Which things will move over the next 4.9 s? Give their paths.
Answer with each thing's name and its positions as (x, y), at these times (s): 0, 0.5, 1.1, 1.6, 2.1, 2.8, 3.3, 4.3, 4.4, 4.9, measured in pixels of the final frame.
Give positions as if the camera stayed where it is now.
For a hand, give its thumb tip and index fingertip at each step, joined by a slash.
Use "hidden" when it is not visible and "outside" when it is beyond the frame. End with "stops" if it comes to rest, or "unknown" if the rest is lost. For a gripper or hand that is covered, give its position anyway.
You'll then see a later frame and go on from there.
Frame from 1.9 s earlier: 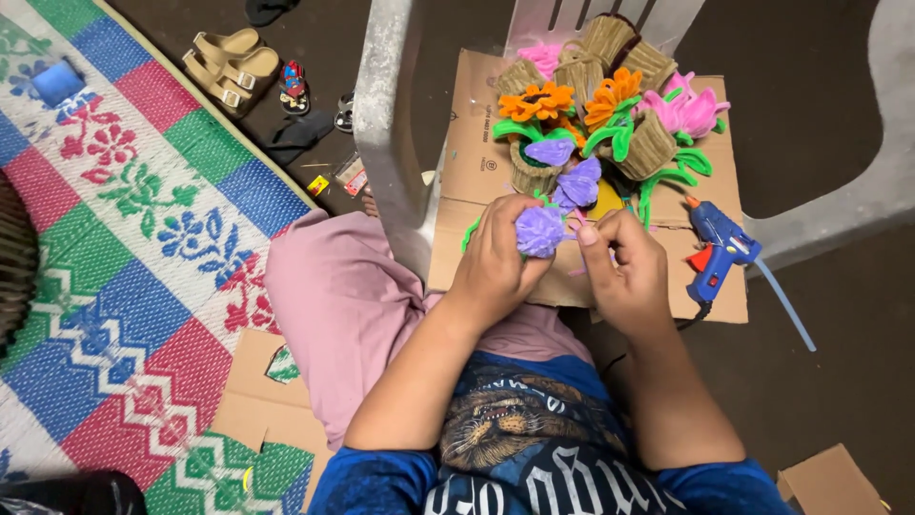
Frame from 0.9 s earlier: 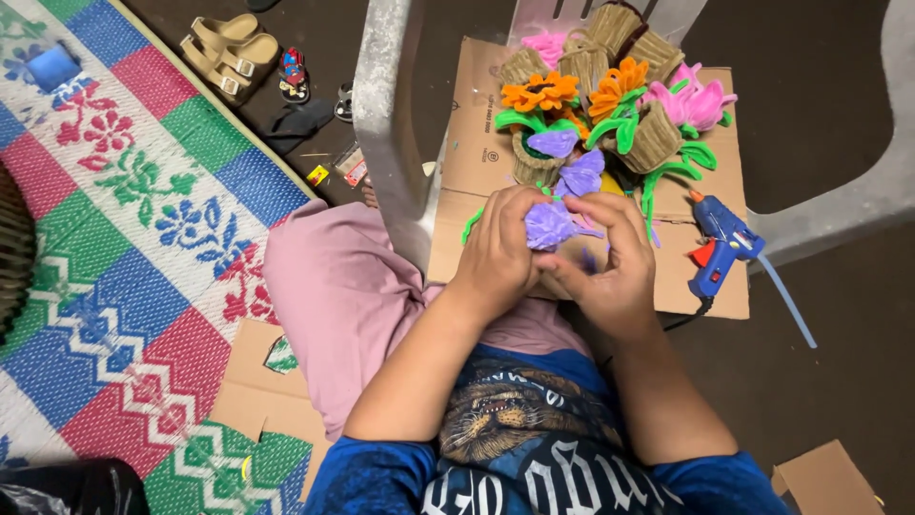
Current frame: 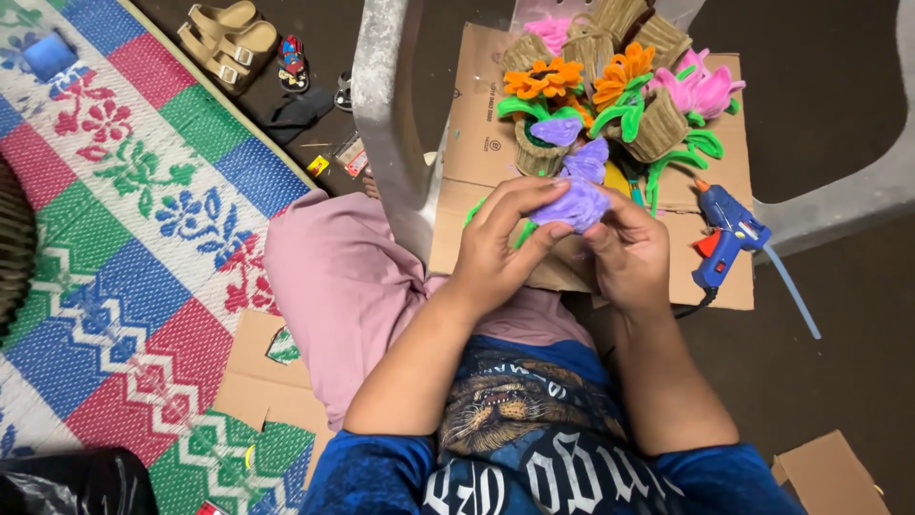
purple pipe-cleaner flower with green stem: (572, 206) (541, 195) (554, 196) (558, 198) (571, 210) (567, 202) (562, 205) (570, 205) (573, 207) (576, 211)
left hand: (567, 225)/(563, 187) (531, 211)/(523, 172) (555, 218)/(548, 182) (561, 222)/(544, 180) (559, 227)/(554, 190) (564, 214)/(558, 169) (566, 218)/(549, 177) (552, 213)/(552, 180) (551, 216)/(550, 184) (558, 213)/(555, 163)
right hand: (588, 238)/(583, 203) (668, 196)/(628, 160) (618, 225)/(648, 185) (632, 228)/(665, 200) (578, 235)/(588, 187) (599, 211)/(583, 183) (567, 237)/(571, 176) (560, 231)/(583, 194) (556, 228)/(584, 191) (600, 232)/(591, 193)

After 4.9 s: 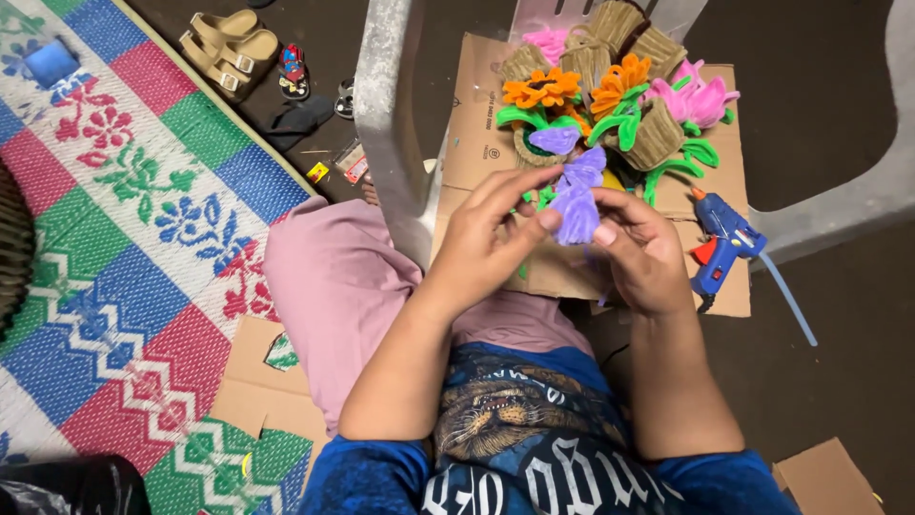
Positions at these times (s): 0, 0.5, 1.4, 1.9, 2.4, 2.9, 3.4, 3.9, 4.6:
purple pipe-cleaner flower with green stem: (575, 215) (568, 212) (566, 216) (558, 220) (538, 211) (525, 196) (535, 198) (552, 199) (554, 208)
purple pipe-cleaner petal: (582, 173) (582, 173) (582, 173) (582, 173) (582, 173) (582, 173) (589, 181) (590, 193) (582, 207)
left hand: (557, 216)/(554, 167) (569, 222)/(564, 183) (554, 210)/(562, 185) (554, 216)/(551, 192) (525, 191)/(538, 179) (513, 184)/(521, 165) (529, 195)/(531, 163) (555, 210)/(542, 175) (566, 221)/(556, 174)
right hand: (598, 235)/(590, 197) (587, 229)/(582, 198) (591, 212)/(577, 190) (582, 217)/(585, 206) (624, 198)/(613, 235) (622, 179)/(617, 171) (611, 182)/(615, 172) (602, 199)/(613, 193) (594, 231)/(603, 211)

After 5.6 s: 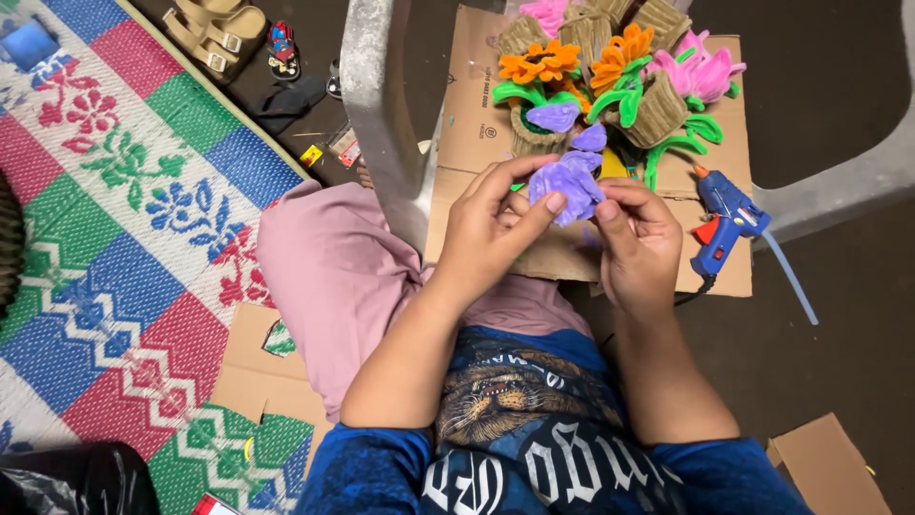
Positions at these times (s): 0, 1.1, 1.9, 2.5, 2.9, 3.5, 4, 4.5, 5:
purple pipe-cleaner flower with green stem: (558, 190) (563, 195) (574, 199) (567, 197) (560, 194) (554, 189) (527, 181) (538, 187) (547, 186)
purple pipe-cleaner petal: (578, 186) (580, 186) (589, 190) (584, 188) (578, 194) (586, 183) (568, 171) (577, 166) (577, 166)
left hand: (557, 201)/(548, 160) (573, 206)/(560, 166) (582, 216)/(576, 175) (576, 211)/(574, 168) (554, 203)/(552, 162) (540, 183)/(546, 150) (502, 165)/(521, 143) (512, 175)/(530, 156) (519, 174)/(536, 159)
right hand: (603, 202)/(604, 194) (604, 201)/(610, 177) (614, 187)/(602, 176) (625, 177)/(601, 167) (598, 210)/(594, 186) (610, 186)/(613, 172) (591, 166)/(589, 155) (555, 207)/(563, 202) (560, 211)/(570, 197)

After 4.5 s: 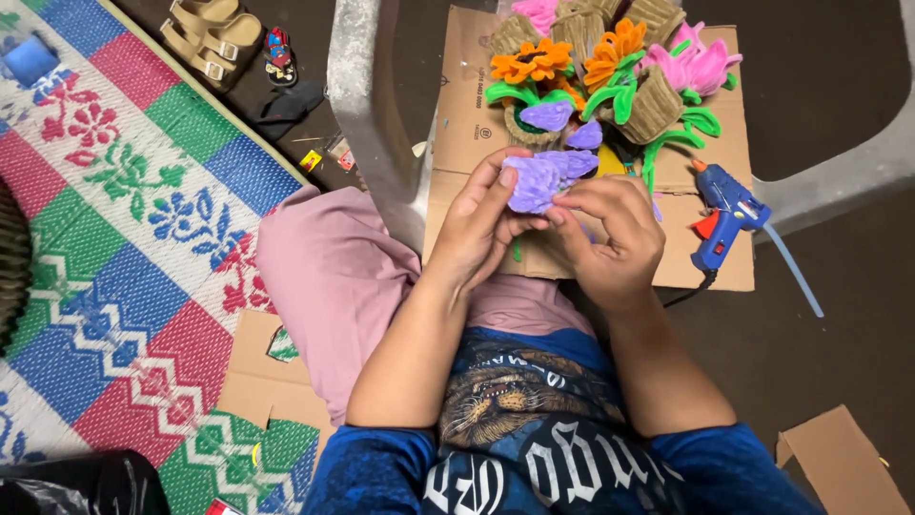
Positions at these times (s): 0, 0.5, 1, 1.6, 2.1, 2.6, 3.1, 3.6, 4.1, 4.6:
purple pipe-cleaner flower with green stem: (532, 183) (541, 183) (549, 175) (572, 185) (563, 185) (550, 181) (547, 185) (546, 191) (547, 197) (540, 196)
blue hot glue gun: (731, 202) (731, 202) (746, 195) (744, 200) (803, 213) (726, 231) (672, 229) (674, 225) (676, 229) (683, 229)
left hand: (506, 172)/(524, 152) (513, 170)/(531, 155) (525, 170)/(527, 152) (552, 184)/(553, 157) (544, 197)/(550, 154) (529, 198)/(523, 154) (527, 202)/(526, 157) (528, 205)/(529, 159) (527, 210)/(530, 164) (513, 214)/(518, 169)
right hand: (548, 203)/(557, 198) (553, 207)/(563, 193) (727, 223)/(738, 239) (733, 229)/(741, 246) (781, 273)/(750, 244) (662, 252)/(654, 238) (619, 252)/(652, 244) (635, 241)/(689, 215) (627, 243)/(695, 215) (646, 254)/(705, 212)

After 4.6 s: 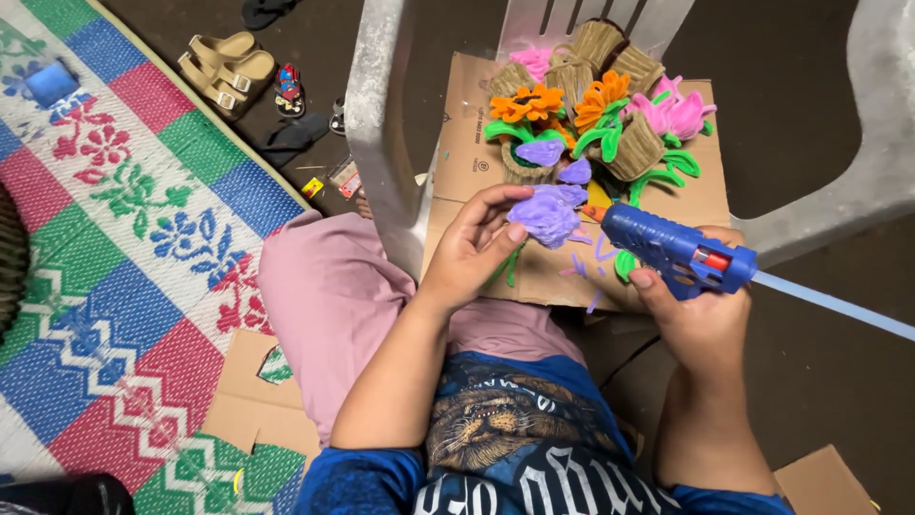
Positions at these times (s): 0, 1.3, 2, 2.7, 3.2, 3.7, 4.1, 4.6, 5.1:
blue hot glue gun: (675, 253) (662, 257) (652, 260) (651, 266) stops
left hand: (520, 235)/(525, 193) (527, 232)/(530, 193) (526, 228)/(527, 187) (522, 220)/(521, 184) (517, 217)/(519, 188) (516, 218)/(521, 193) (518, 218)/(518, 193) (516, 215)/(516, 193) (508, 209)/(514, 193)
right hand: (641, 276)/(694, 239) (627, 290)/(678, 256) (603, 282)/(658, 266) (601, 289)/(655, 271) (593, 293)/(640, 277) (594, 281)/(649, 266) (595, 277)/(650, 267) (595, 284)/(649, 268) (598, 284)/(659, 261)

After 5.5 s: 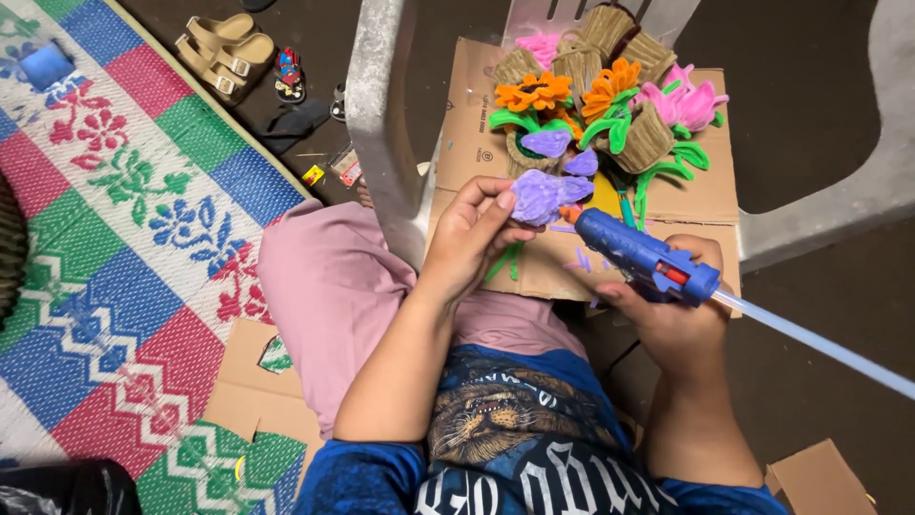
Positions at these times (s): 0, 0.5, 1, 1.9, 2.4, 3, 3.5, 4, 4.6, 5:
purple pipe-cleaner flower with green stem: (536, 197) (535, 199) (535, 200) (531, 219) (524, 213) (525, 211) (530, 198) (533, 195) (537, 190) (538, 190)
right hand: (600, 277)/(663, 254) (598, 286)/(662, 256) (601, 283)/(659, 256) (601, 275)/(663, 245) (602, 276)/(657, 252) (598, 273)/(653, 246) (593, 274)/(647, 256) (591, 264)/(637, 255) (602, 256)/(640, 256) (606, 254)/(648, 244)

